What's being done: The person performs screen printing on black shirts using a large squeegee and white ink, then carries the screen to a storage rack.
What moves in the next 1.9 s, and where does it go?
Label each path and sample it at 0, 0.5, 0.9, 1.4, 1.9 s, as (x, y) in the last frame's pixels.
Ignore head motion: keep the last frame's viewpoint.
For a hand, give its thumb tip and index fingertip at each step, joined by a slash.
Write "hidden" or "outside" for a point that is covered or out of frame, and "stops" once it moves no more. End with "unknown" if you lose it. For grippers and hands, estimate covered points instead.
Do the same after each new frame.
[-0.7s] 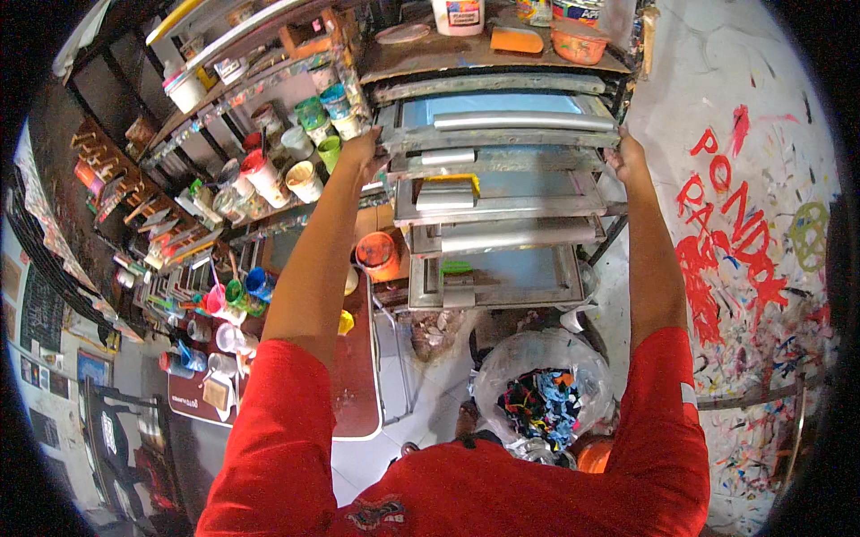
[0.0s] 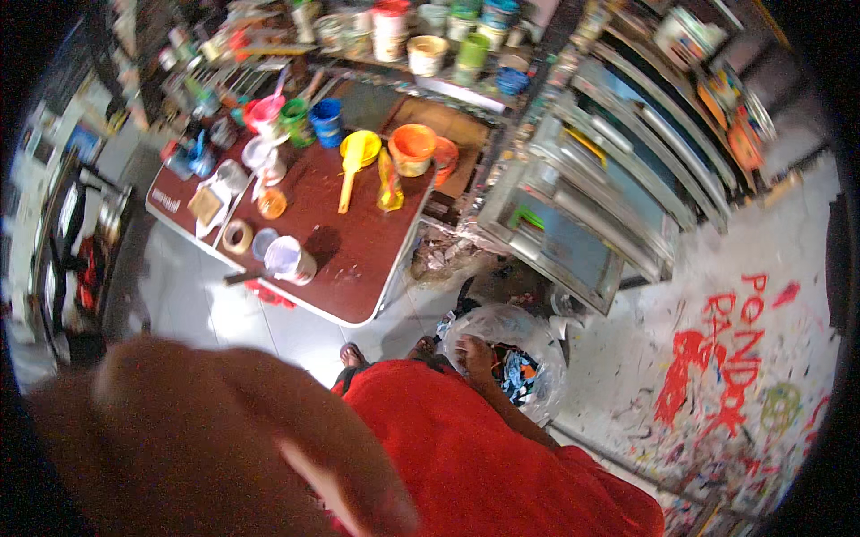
right hand: (467, 335)/(458, 339) (419, 304)/(418, 308) (321, 322)/(325, 326) (213, 297)/(220, 302) (132, 353)/(140, 354)

